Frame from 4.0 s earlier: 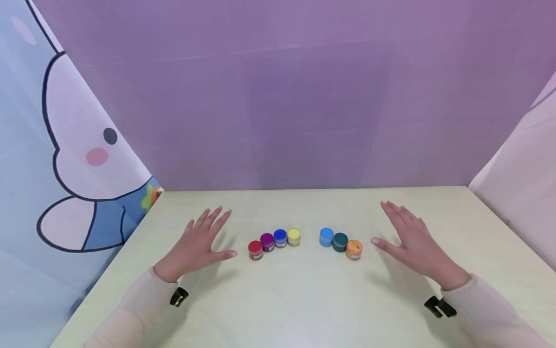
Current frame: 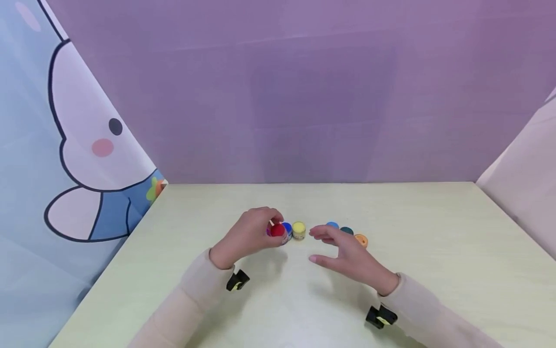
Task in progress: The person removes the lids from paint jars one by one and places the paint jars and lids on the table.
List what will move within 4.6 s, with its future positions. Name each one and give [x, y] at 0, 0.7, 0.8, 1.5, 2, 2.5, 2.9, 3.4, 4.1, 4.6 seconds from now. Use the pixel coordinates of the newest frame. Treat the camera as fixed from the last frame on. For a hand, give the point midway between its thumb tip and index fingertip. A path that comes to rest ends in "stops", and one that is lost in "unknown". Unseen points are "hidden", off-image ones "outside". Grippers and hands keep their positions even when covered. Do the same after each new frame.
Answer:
red paint jar: [279, 235] [310, 249] [312, 248] [317, 246] [320, 244] [320, 244] [319, 245] [315, 252] stops
red jar lid: [277, 230] [304, 243] [306, 240] [312, 239] [315, 238] [315, 238] [313, 239] [310, 246] stops
left hand: [282, 233] [311, 248] [312, 245] [316, 245] [319, 243] [319, 244] [317, 244] [313, 251] stops

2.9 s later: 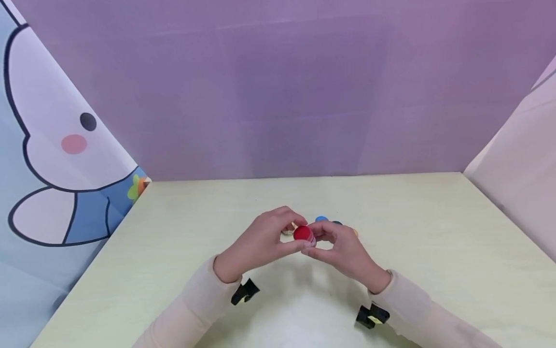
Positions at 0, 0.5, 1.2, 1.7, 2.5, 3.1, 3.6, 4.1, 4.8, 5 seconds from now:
red paint jar: [308, 240] [304, 247] [305, 248] [305, 246] [304, 254] [304, 257] [305, 251] [305, 248] [305, 257] [305, 262]
red jar lid: [301, 234] [298, 241] [299, 242] [298, 240] [299, 248] [298, 251] [298, 246] [298, 243] [299, 252] [298, 255]
left hand: [306, 238] [302, 246] [302, 246] [303, 245] [304, 254] [302, 258] [303, 250] [303, 248] [303, 257] [300, 263]
right hand: [302, 244] [299, 248] [298, 251] [298, 250] [300, 256] [298, 259] [299, 254] [298, 251] [301, 260] [301, 263]

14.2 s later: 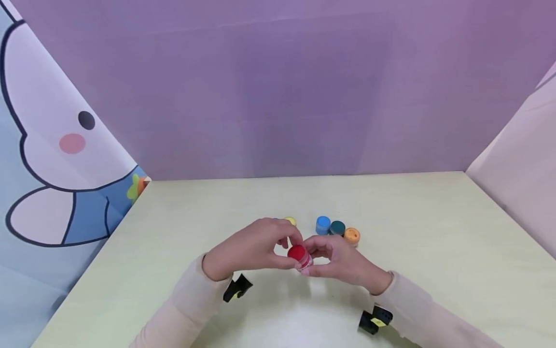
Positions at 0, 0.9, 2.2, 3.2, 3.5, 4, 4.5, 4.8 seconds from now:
red paint jar: [303, 260] [303, 263] [311, 240] [312, 238] [311, 238] [308, 248] [308, 259] [306, 261]
red jar lid: [296, 253] [296, 256] [273, 255] [276, 289] stops
left hand: [299, 260] [300, 263] [275, 261] [277, 290] [277, 264] [297, 254] [309, 262] [306, 267]
right hand: [298, 263] [298, 267] [307, 246] [308, 243] [307, 244] [303, 252] [302, 258] [303, 261]

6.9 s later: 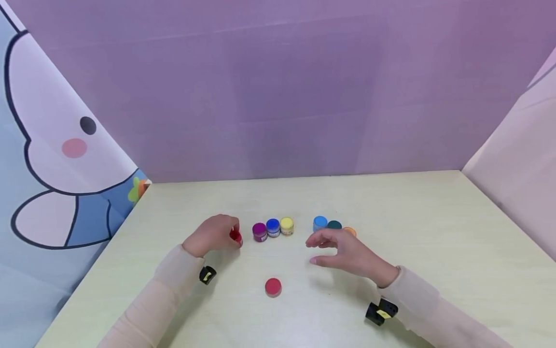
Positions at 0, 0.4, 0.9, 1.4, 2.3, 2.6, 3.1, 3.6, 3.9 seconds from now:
purple paint jar: [260, 232] [260, 232] [260, 232] [260, 228] [270, 238] [284, 247] [293, 251] stops
left hand: [236, 241] [241, 238] [262, 228] [263, 231] [278, 238] [294, 246] [304, 252] stops

